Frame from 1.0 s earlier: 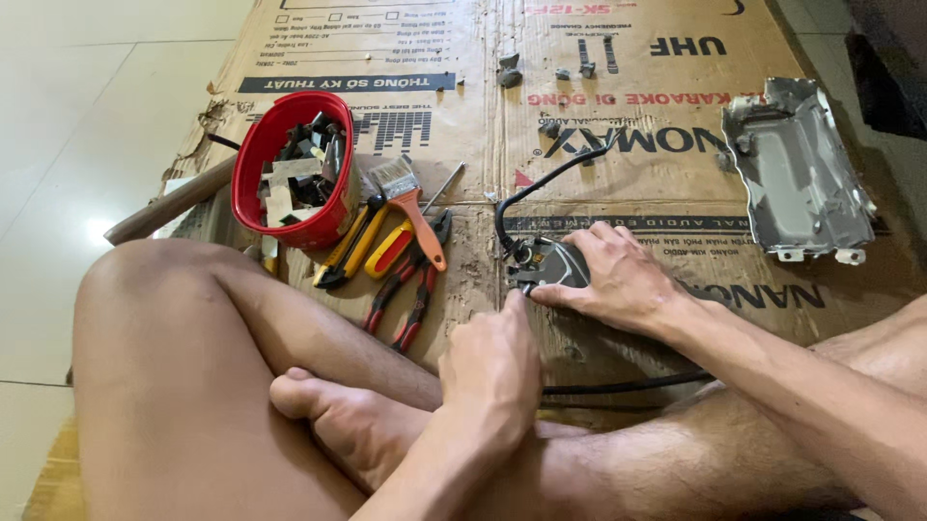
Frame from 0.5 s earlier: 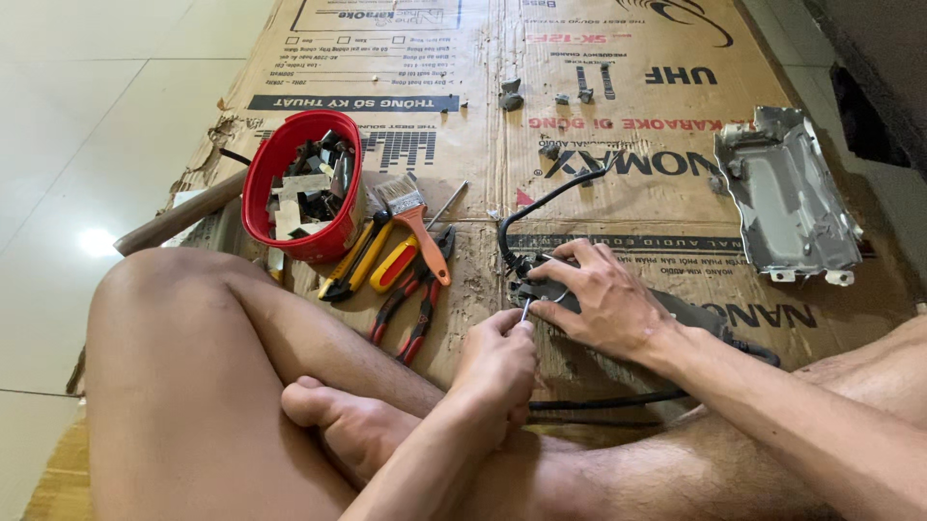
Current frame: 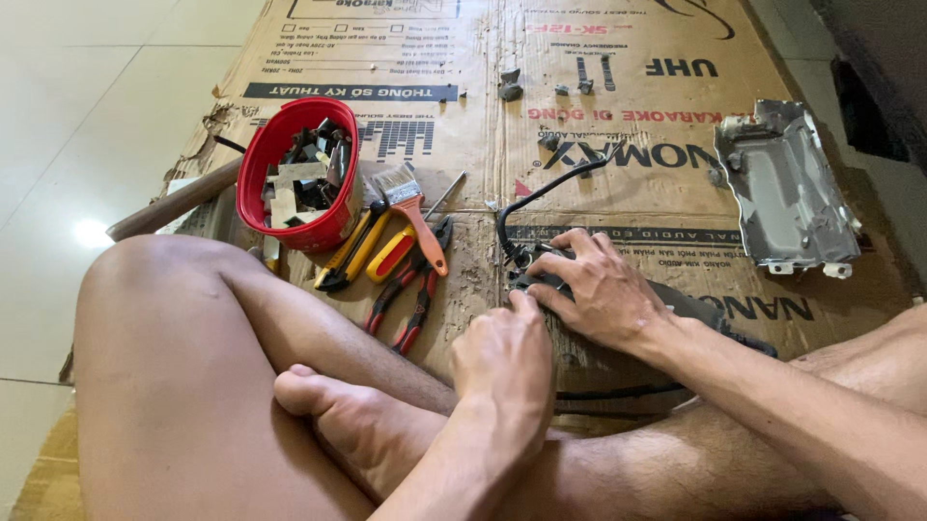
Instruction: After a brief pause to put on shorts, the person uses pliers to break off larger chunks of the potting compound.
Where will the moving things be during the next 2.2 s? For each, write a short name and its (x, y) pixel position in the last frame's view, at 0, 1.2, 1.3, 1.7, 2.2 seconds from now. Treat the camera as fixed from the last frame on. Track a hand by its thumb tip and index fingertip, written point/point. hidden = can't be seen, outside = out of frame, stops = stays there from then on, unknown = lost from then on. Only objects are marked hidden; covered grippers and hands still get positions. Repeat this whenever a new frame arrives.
left hand: (518, 328)/(515, 310) (523, 326)/(513, 337) (521, 324)/(513, 337) (519, 323)/(511, 335) (521, 314)/(512, 328)
right hand: (532, 289)/(533, 275) (532, 272)/(548, 271) (531, 271)/(549, 272) (530, 268)/(549, 269) (537, 247)/(551, 263)

